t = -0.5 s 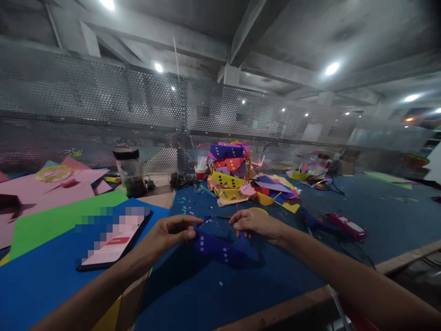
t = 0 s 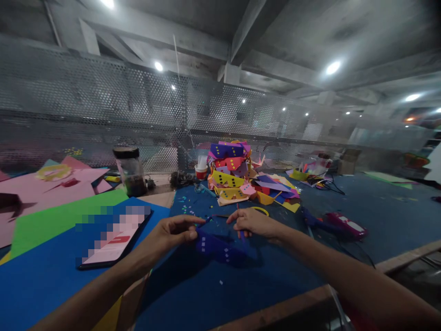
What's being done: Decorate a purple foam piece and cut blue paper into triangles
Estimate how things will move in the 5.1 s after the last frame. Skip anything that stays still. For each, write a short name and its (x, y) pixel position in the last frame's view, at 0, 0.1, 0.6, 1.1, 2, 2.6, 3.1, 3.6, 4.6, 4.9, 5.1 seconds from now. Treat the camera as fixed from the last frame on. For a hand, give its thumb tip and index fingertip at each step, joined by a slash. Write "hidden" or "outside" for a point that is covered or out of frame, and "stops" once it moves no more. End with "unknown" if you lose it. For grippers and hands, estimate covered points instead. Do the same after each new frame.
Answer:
purple foam glasses with dots: (218, 246) (218, 246) (216, 238) (217, 241) (217, 240) (216, 243) (216, 243) (215, 243) (218, 248) stops
right hand: (235, 229)/(227, 225) (231, 225)/(228, 224) (243, 221)/(239, 218) (242, 229)/(237, 226) (238, 226)/(234, 222) (229, 219)/(229, 222) (228, 222)/(227, 222) (228, 221)/(225, 222) (228, 223)/(228, 229) (229, 225)/(231, 233) (229, 225)/(233, 232)

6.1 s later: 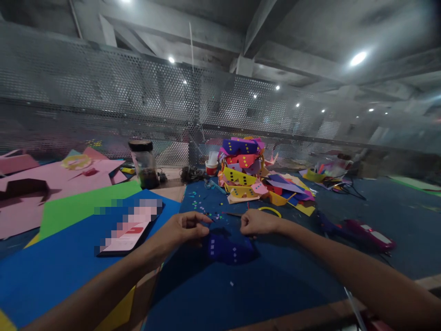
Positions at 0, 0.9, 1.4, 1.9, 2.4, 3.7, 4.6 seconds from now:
purple foam glasses with dots: (227, 248) (227, 246) (227, 243) (225, 242) (224, 242) (222, 245) (245, 167)
left hand: (212, 229)/(211, 223) (211, 227)/(210, 222) (210, 225)/(209, 220) (209, 224)/(207, 221) (206, 222)/(205, 224) (207, 219)/(202, 222) (204, 215)/(201, 220)
right hand: (247, 233)/(251, 239) (240, 227)/(244, 231) (245, 218)/(243, 223) (245, 224)/(245, 227) (246, 225)/(244, 227) (241, 230)/(242, 237) (265, 167)/(265, 173)

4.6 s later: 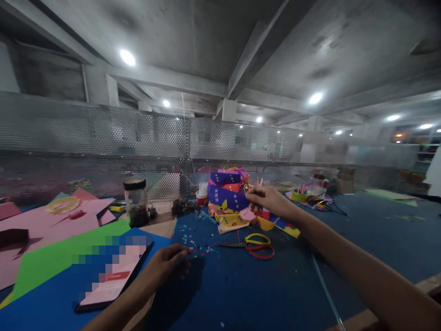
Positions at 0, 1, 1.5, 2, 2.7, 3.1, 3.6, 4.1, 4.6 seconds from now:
purple foam glasses with dots: (227, 198) hidden hidden hidden (223, 172) stops
blue paper sheet: (72, 296) (72, 296) (72, 296) (72, 296) (72, 296) (72, 296) (72, 296) (72, 296) outside
left hand: (193, 248)/(192, 254) (192, 250)/(191, 257) (193, 251)/(192, 258) (193, 250)/(192, 257) (198, 252)/(192, 262) (180, 279)/(184, 278) (94, 329)/(83, 291) (119, 301)/(101, 268) (111, 292)/(98, 254)

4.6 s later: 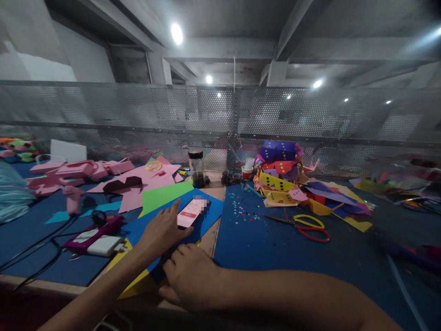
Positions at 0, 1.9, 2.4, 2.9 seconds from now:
smartphone with lit screen: (191, 213) (180, 213) (178, 216) (179, 217)
left hand: (189, 225)/(178, 200) (177, 225)/(169, 202) (174, 230)/(168, 204) (174, 230)/(166, 208)

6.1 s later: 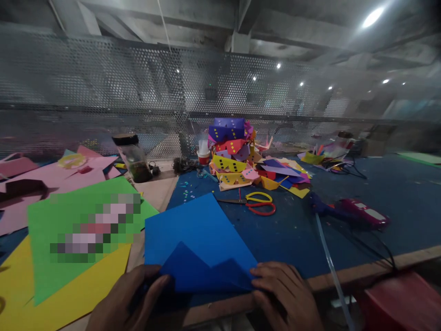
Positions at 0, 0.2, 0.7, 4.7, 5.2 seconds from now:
blue paper sheet: (194, 248) (195, 246) (196, 245) (203, 239) (203, 240)
left hand: (166, 278)/(161, 270) (170, 269)/(164, 262) (173, 265)/(171, 251) (210, 288)/(217, 254) (209, 285)/(217, 253)
right hand: (258, 290)/(256, 288) (258, 287)/(258, 289) (261, 281)/(261, 284) unknown

